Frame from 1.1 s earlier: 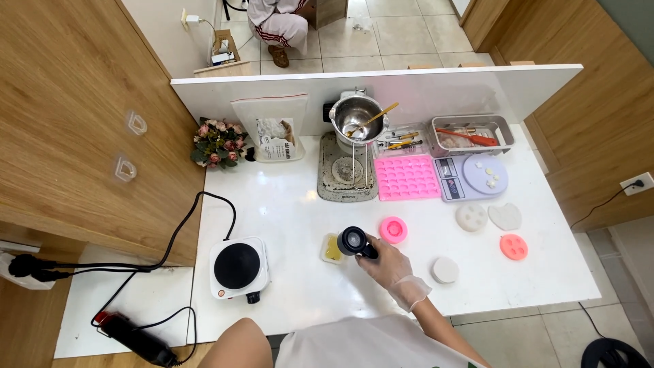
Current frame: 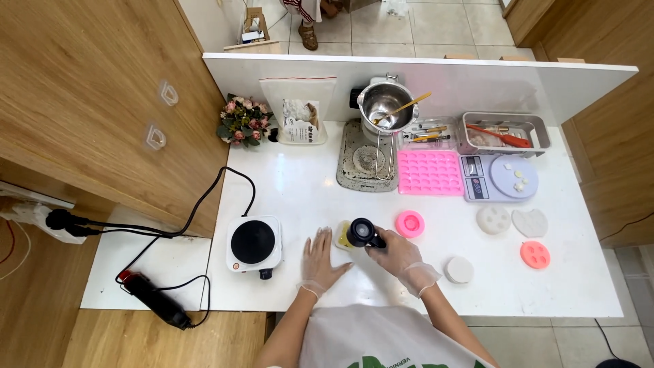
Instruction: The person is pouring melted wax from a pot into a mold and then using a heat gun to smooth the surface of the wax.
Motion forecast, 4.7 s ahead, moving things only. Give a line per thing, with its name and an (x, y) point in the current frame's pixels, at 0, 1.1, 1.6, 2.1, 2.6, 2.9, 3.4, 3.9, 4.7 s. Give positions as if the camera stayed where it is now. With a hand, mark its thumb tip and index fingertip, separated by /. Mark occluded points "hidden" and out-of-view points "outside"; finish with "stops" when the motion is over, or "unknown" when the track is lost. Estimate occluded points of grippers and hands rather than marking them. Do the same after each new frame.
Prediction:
black handheld heat gun: (364, 234) (445, 191) (356, 224) (365, 211) (370, 207) (365, 222) (373, 218) stops
right hand: (369, 252)/(374, 230) (434, 217)/(448, 192) (357, 238)/(365, 217) (364, 231)/(372, 212) (365, 227)/(374, 208) (362, 241)/(372, 221) (369, 238)/(377, 219) (371, 238)/(379, 217) (373, 242)/(382, 218)

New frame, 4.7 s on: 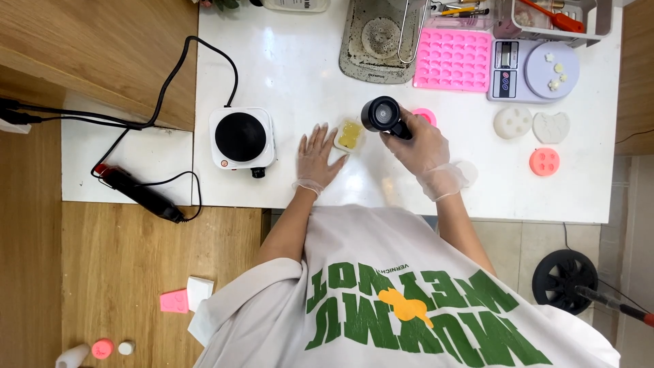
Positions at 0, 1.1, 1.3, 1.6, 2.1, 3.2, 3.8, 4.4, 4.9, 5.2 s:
black handheld heat gun: (385, 117) (372, 135) (374, 133) (374, 132) (371, 135) (371, 133) (368, 132) (369, 132) (368, 133) (376, 127)
left hand: (346, 158)/(336, 130) (346, 160)/(337, 131) (346, 160)/(336, 131) (346, 159)/(336, 130) (346, 158)/(337, 130) (355, 157)/(323, 116) (357, 149)/(331, 108) (357, 149)/(333, 109) (354, 151)/(335, 110) (357, 147)/(337, 109)
right hand: (382, 141)/(396, 112) (373, 157)/(380, 127) (376, 154)/(382, 126) (375, 153)/(383, 126) (374, 157)/(379, 126) (371, 155)/(377, 125) (371, 152)/(375, 122) (371, 152)/(376, 124) (370, 151)/(374, 124) (375, 147)/(382, 121)

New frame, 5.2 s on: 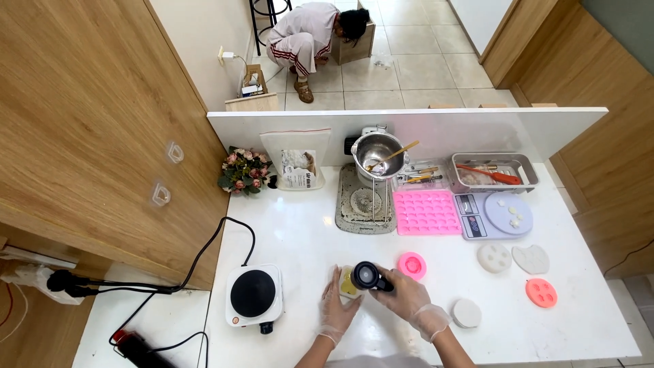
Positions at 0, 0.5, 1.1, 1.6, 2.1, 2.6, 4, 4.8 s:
black handheld heat gun: (370, 277) (368, 271) (362, 284) (357, 283) (362, 272) (361, 279) (368, 274) (371, 264)
right hand: (374, 295)/(375, 271) (371, 287)/(375, 265) (373, 305)/(371, 279) (368, 307)/(365, 278) (364, 297)/(368, 274) (367, 297)/(368, 279) (372, 295)/(372, 276) (370, 286)/(374, 266)

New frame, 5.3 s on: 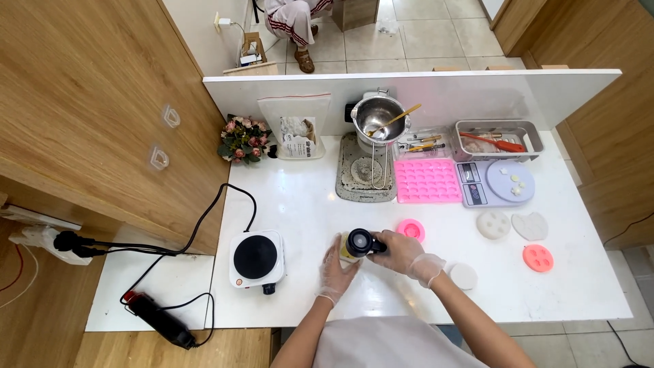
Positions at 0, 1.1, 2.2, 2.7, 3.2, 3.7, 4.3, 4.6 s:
black handheld heat gun: (363, 242) (360, 241) (356, 255) (373, 243) (366, 259) (352, 249) (361, 248) (363, 249)
left hand: (361, 265)/(340, 234) (361, 273)/(340, 243) (363, 277)/(343, 249) (364, 275)/(341, 247) (362, 277)/(340, 246) (363, 278)/(344, 252) (362, 281)/(342, 250) (361, 284)/(341, 249)
right hand: (370, 258)/(371, 239) (364, 263)/(368, 247) (361, 273)/(363, 252) (376, 261)/(380, 242) (370, 277)/(372, 256) (355, 266)/(360, 246) (361, 266)/(368, 247) (362, 268)/(369, 249)

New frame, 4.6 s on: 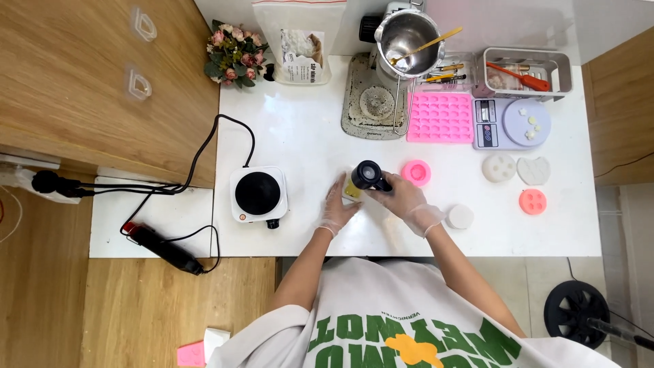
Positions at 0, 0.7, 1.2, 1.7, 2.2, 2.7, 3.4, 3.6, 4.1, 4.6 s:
black handheld heat gun: (370, 177) (382, 180) (373, 190) (386, 178) (373, 183) (378, 178) (377, 171) (375, 172) (363, 179) (368, 169)
left hand: (361, 208)/(344, 173) (355, 209)/(335, 178) (362, 211)/(338, 178) (361, 214)/(335, 188) (358, 204)/(339, 173) (348, 204)/(329, 178) (347, 204)/(336, 175) (347, 205)/(336, 176) (349, 204)/(337, 173) (349, 202)/(337, 171)
right hand: (368, 197)/(376, 177) (377, 199)/(387, 187) (377, 214)/(380, 192) (387, 202)/(392, 177) (378, 201)/(381, 180) (380, 194)/(383, 171) (379, 188)/(384, 167) (373, 193)/(379, 172) (365, 196)/(370, 175) (365, 186)/(374, 167)

